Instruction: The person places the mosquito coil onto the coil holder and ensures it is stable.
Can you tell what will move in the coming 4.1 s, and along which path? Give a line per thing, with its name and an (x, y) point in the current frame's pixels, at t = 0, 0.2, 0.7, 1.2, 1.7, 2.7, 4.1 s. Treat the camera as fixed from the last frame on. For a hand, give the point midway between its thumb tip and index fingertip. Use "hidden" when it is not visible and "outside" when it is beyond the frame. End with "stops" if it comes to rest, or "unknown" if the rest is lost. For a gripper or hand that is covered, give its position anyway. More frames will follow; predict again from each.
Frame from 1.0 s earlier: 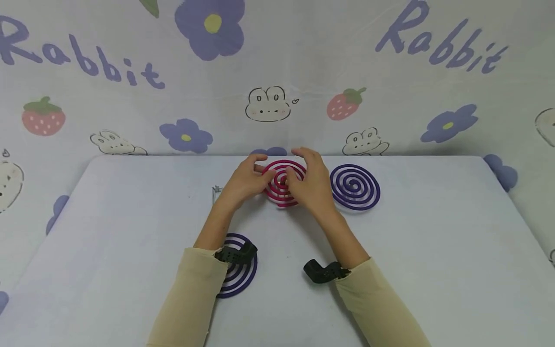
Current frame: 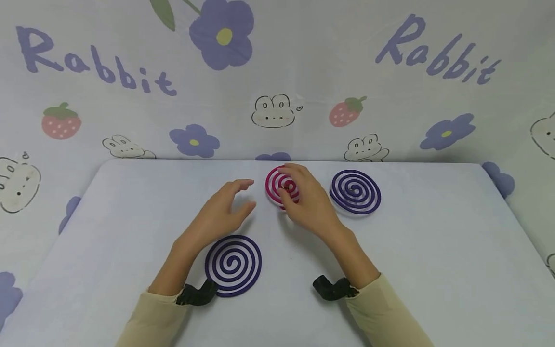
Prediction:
left hand: (261, 191) (260, 196) (251, 212) (236, 232) (234, 257) (235, 260) (235, 250)
right hand: (284, 180) (277, 185) (268, 200) (256, 219) (247, 247) (250, 254) (249, 245)

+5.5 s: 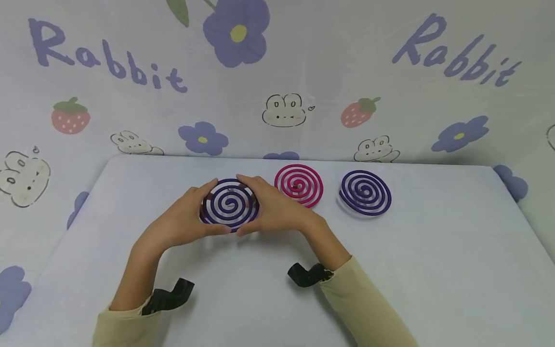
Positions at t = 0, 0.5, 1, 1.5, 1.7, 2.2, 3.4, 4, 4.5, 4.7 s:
purple spiral mosquito coil: (230, 204) (224, 186) (225, 182) (227, 183) (228, 183) (228, 186) (231, 188) stops
left hand: (233, 203) (229, 184) (223, 174) (223, 173) (225, 174) (225, 172) (231, 176) stops
right hand: (245, 202) (242, 185) (240, 180) (242, 170) (245, 171) stops

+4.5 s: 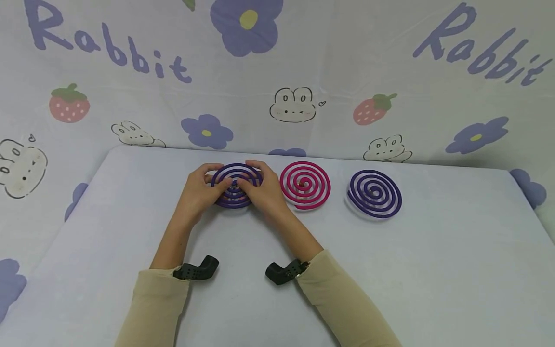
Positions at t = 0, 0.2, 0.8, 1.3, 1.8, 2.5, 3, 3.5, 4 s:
left hand: (236, 174) (236, 174) (236, 174) (236, 175) (234, 171) (232, 171) (233, 173) (230, 167) (227, 161)
right hand: (251, 171) (250, 172) (250, 172) (250, 172) (250, 171) (250, 168) (251, 166) (254, 162) (271, 166)

